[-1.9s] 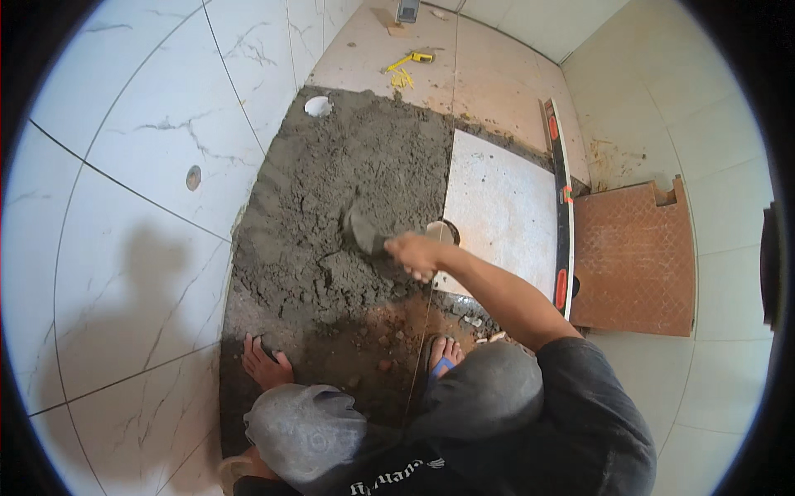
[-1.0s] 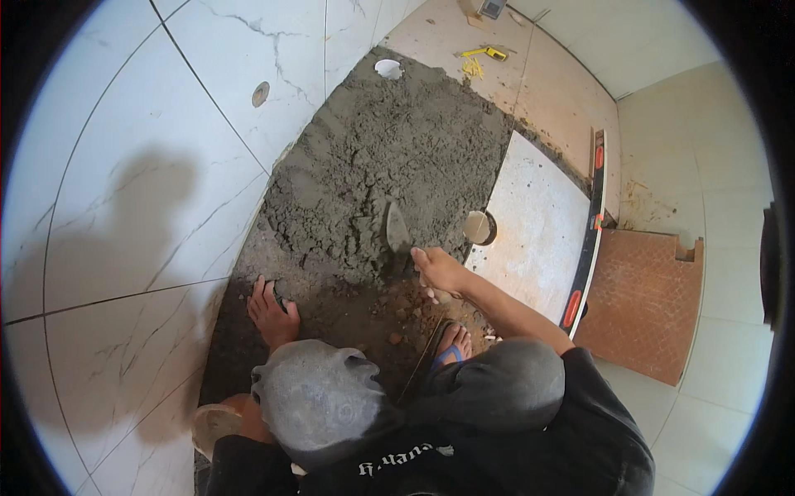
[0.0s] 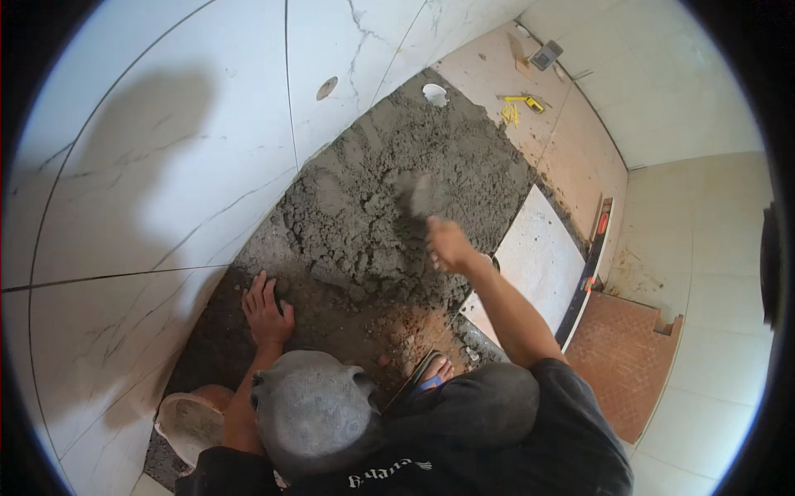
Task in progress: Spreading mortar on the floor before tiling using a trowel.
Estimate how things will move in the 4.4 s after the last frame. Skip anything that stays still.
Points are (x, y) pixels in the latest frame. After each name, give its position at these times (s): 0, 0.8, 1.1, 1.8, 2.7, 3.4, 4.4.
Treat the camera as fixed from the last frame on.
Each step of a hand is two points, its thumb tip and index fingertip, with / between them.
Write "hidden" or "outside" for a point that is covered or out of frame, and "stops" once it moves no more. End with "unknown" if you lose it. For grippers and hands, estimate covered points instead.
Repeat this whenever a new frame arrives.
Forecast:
metal trowel with wooden handle: (425, 202) (513, 172) (406, 212) (479, 149) (441, 206) (436, 257) (531, 187)
right hand: (436, 220)/(440, 242) (511, 186)/(515, 201) (423, 225)/(433, 236) (473, 177)/(483, 173) (456, 223)/(456, 236) (458, 277)/(461, 265) (534, 198)/(538, 213)

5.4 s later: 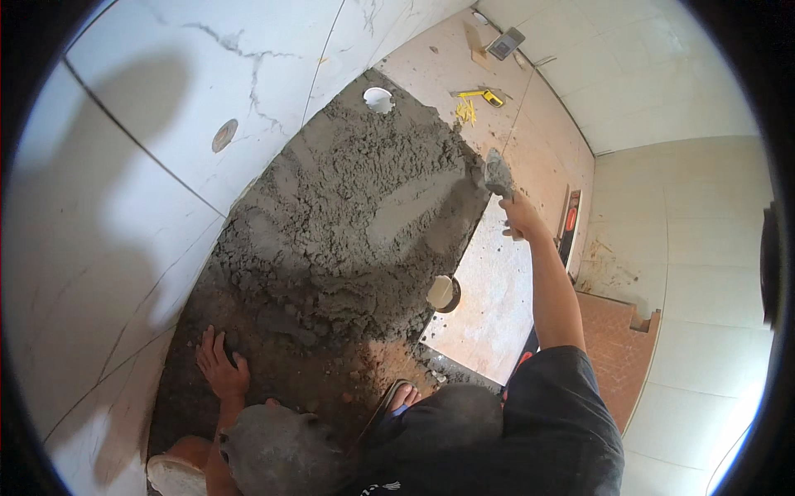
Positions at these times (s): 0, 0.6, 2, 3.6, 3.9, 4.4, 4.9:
metal trowel with wooden handle: (499, 177) (484, 172) (511, 141) (453, 142) (409, 148) (386, 171) (364, 194)
right hand: (500, 203)/(508, 204) (472, 207)/(483, 203) (495, 177)/(504, 175) (453, 185)/(466, 172) (413, 180)/(424, 167) (405, 203)/(415, 188) (382, 236)/(391, 212)

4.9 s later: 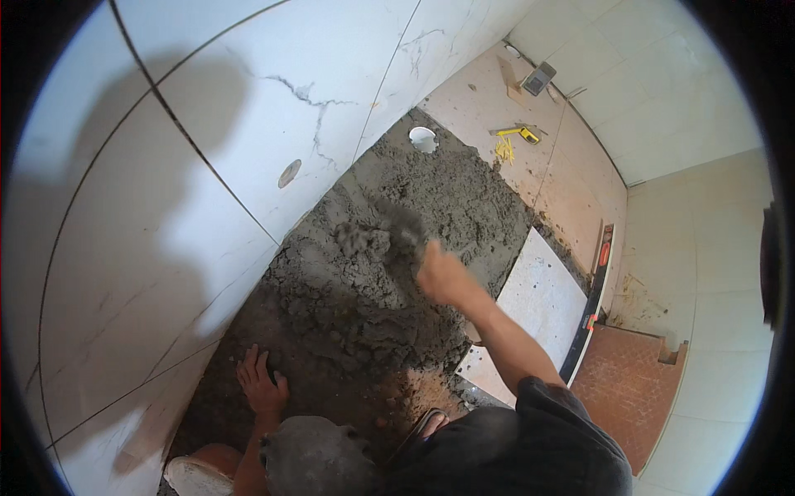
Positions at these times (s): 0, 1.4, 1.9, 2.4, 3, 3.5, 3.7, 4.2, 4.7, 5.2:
metal trowel with wooden handle: (410, 232) (410, 291) (487, 132) (441, 134) (446, 129) (445, 126) (427, 139) (442, 111) (447, 125) (449, 128)
right hand: (426, 272)/(435, 250) (424, 306)/(428, 321) (496, 188)/(488, 186) (445, 149)/(441, 153) (462, 132)/(454, 139) (456, 122)/(452, 131) (441, 127)/(437, 137) (462, 124)/(456, 120) (467, 139)/(464, 133) (459, 144)/(460, 135)

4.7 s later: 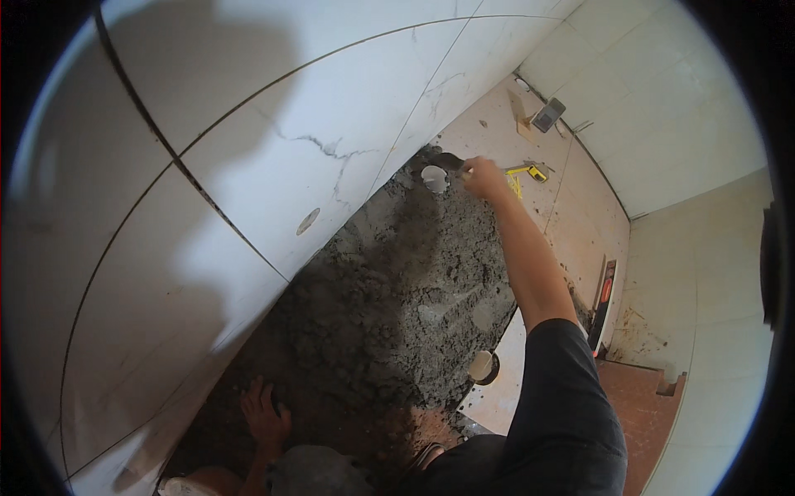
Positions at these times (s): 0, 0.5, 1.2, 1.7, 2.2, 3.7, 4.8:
metal trowel with wooden handle: (451, 162) (453, 166) (438, 177) (393, 221) (401, 221) (353, 282) (334, 287)
right hand: (470, 178)/(467, 171) (463, 182)/(463, 173) (443, 216)/(446, 200) (411, 261)/(408, 245) (418, 259)/(413, 238) (384, 319)/(371, 295) (374, 319)/(361, 294)

